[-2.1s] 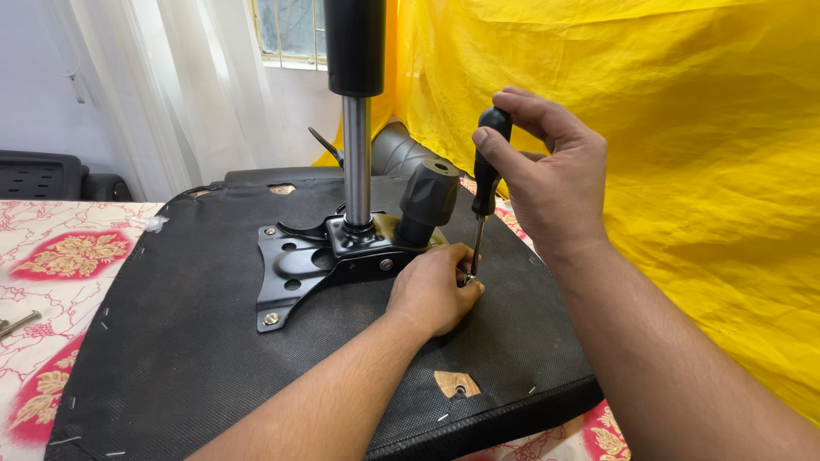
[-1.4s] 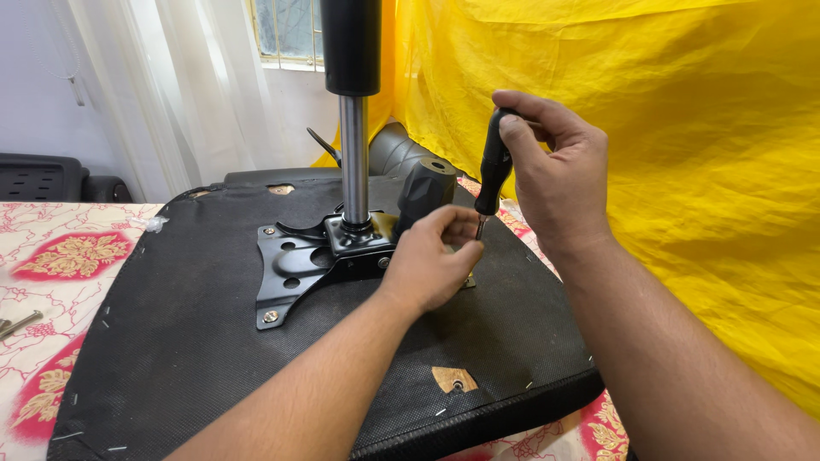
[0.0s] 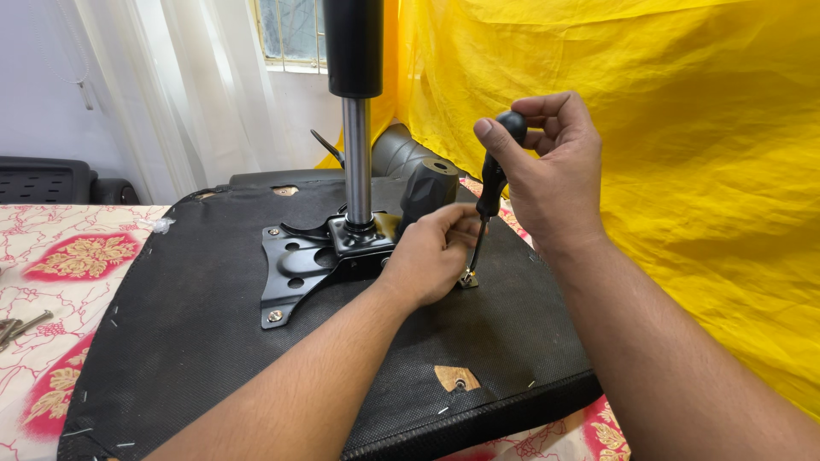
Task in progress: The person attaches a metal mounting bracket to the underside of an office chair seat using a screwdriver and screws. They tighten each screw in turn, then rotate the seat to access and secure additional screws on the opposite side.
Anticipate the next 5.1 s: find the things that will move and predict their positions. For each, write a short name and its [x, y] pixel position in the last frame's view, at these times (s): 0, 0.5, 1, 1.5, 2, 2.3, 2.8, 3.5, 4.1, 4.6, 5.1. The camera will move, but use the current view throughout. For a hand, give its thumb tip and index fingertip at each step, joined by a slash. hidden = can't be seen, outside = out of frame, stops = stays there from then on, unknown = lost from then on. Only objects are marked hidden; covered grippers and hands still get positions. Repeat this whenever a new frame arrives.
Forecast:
left hand: [465, 238]/[482, 212] [476, 270]/[475, 248] [474, 271]/[474, 262] [476, 270]/[471, 255] [473, 265]/[471, 258] [467, 269]/[472, 250] [479, 264]/[471, 243] [479, 268]/[468, 257] stops
right hand: [483, 124]/[516, 111] [513, 113]/[509, 100] [493, 124]/[495, 97] [504, 121]/[495, 99] [500, 115]/[494, 101] [495, 120]/[489, 98] [500, 117]/[498, 109] [473, 132]/[489, 110] [471, 134]/[484, 99] [470, 133]/[493, 107] [493, 120]/[491, 92]

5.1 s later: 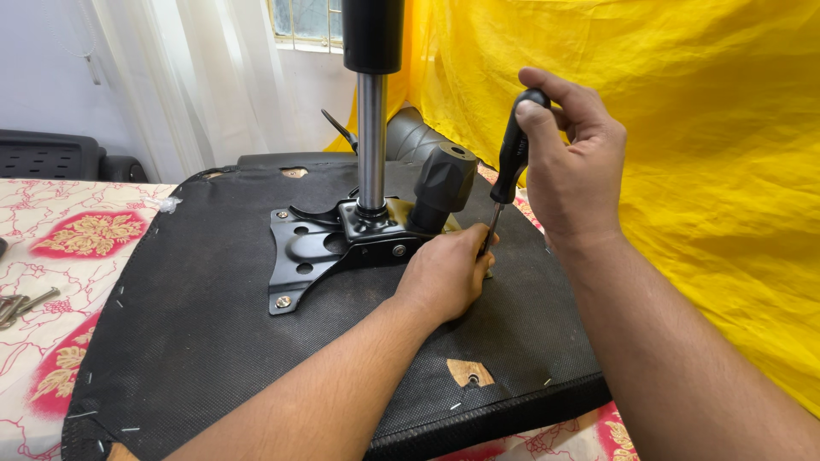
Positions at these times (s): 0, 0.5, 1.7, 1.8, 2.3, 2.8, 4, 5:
left hand: [493, 258]/[488, 245] [493, 259]/[486, 240] [548, 193]/[503, 139] [545, 194]/[501, 139] [511, 184]/[501, 136] [520, 209]/[509, 169] [490, 266]/[489, 246] [491, 262]/[488, 239]
right hand: [521, 103]/[520, 73] [498, 115]/[514, 95] [510, 102]/[527, 88] [509, 107]/[540, 96] [521, 115]/[526, 79] [520, 110]/[550, 80] [515, 117]/[530, 73] [506, 107]/[519, 88]

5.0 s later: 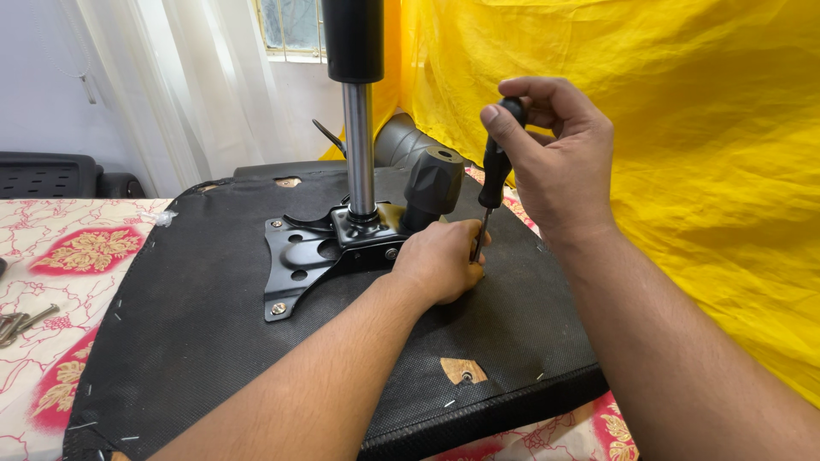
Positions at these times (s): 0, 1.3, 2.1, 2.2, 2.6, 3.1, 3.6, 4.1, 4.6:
left hand: [482, 264]/[479, 242] [482, 262]/[475, 234] [481, 268]/[484, 244] [480, 271]/[483, 245] [483, 270]/[468, 262] [480, 270]/[472, 252] [478, 267]/[472, 257] [468, 245]/[480, 234] [483, 265]/[484, 245]
right hand: [487, 115]/[499, 96] [516, 117]/[507, 82] [496, 120]/[502, 91] [488, 122]/[501, 92] [499, 113]/[500, 93] [501, 118]/[497, 91] [514, 120]/[504, 95] [512, 115]/[510, 100] [492, 121]/[506, 97]

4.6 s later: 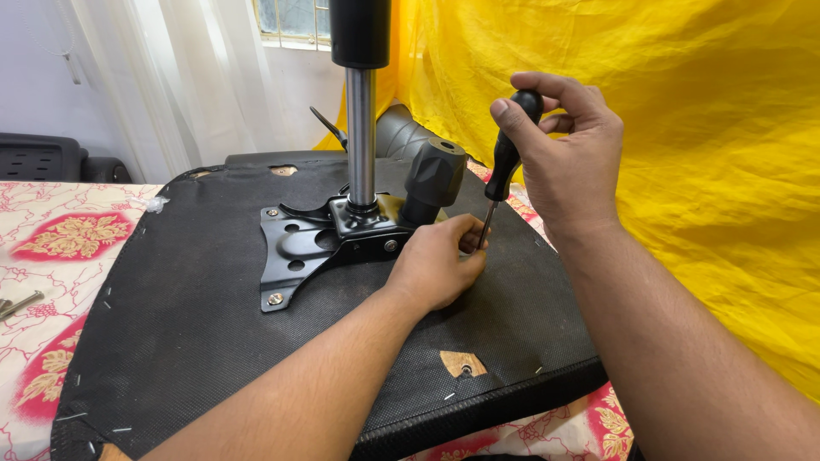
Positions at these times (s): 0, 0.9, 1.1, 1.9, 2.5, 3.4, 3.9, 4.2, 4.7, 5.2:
left hand: [481, 257]/[483, 236] [471, 260]/[477, 239] [453, 229]/[476, 202] [483, 234]/[483, 222] [486, 235]/[477, 224] [469, 234]/[488, 223] [477, 231]/[487, 217] [483, 242]/[486, 227] [489, 249]/[485, 228] [483, 242]/[488, 219]
right hand: [496, 109]/[511, 84] [493, 108]/[503, 90] [535, 100]/[516, 81] [516, 100]/[511, 82] [517, 97]/[502, 82] [492, 110]/[518, 94] [487, 108]/[500, 88] [510, 99]/[499, 85] [487, 107]/[495, 90] [489, 105]/[491, 90]

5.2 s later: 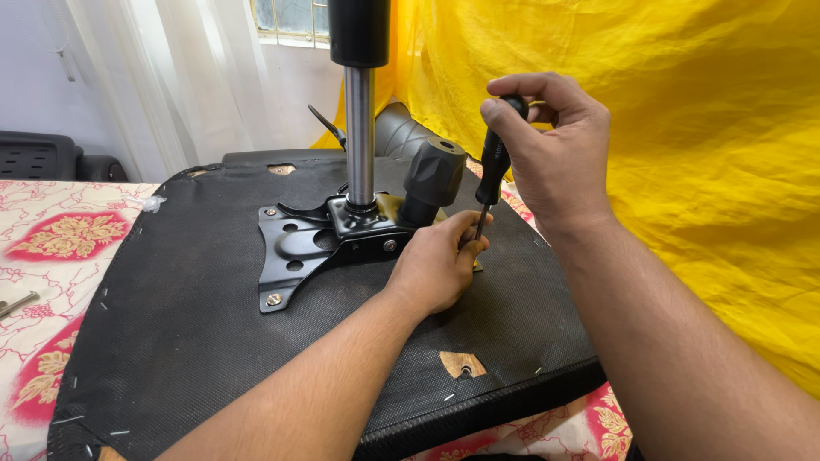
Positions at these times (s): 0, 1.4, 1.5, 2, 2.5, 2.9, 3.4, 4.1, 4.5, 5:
left hand: [482, 242]/[487, 219] [474, 257]/[467, 237] [472, 259]/[469, 235] [477, 260]/[469, 238] [477, 261]/[467, 248] [472, 252]/[469, 232] [475, 251]/[469, 239] [476, 254]/[472, 234] [476, 255]/[471, 240] [469, 258]/[465, 233]
right hand: [488, 104]/[490, 89] [505, 106]/[502, 90] [490, 107]/[497, 87] [507, 105]/[506, 85] [517, 97]/[505, 85] [497, 106]/[506, 91] [501, 101]/[498, 90] [491, 108]/[496, 94] [496, 106]/[496, 91] [508, 102]/[504, 87]

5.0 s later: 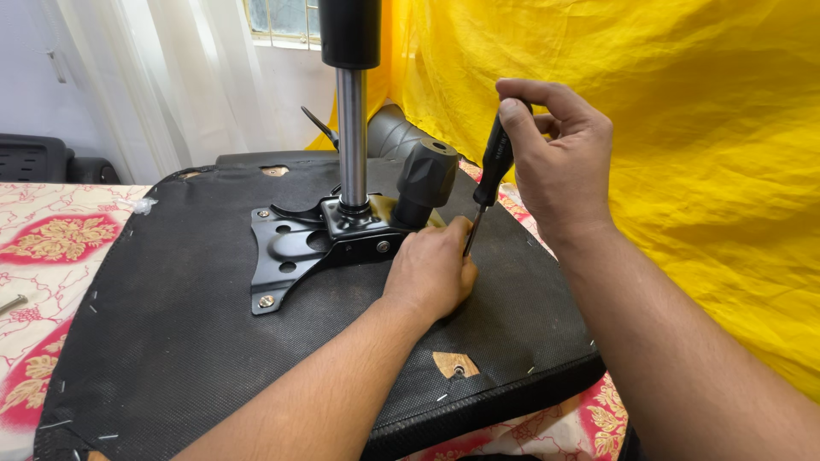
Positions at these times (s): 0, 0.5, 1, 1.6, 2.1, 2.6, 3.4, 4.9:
black-handled screwdriver: [492, 181] [498, 179] [496, 180] [497, 179] [496, 179] [494, 179] [490, 182] [508, 176]
right hand: [502, 105]/[498, 91] [516, 105]/[504, 89] [510, 104]/[502, 91] [496, 106]/[503, 88] [515, 108]/[505, 94] [514, 105]/[506, 88] [503, 118]/[493, 91] [515, 119]/[522, 75]

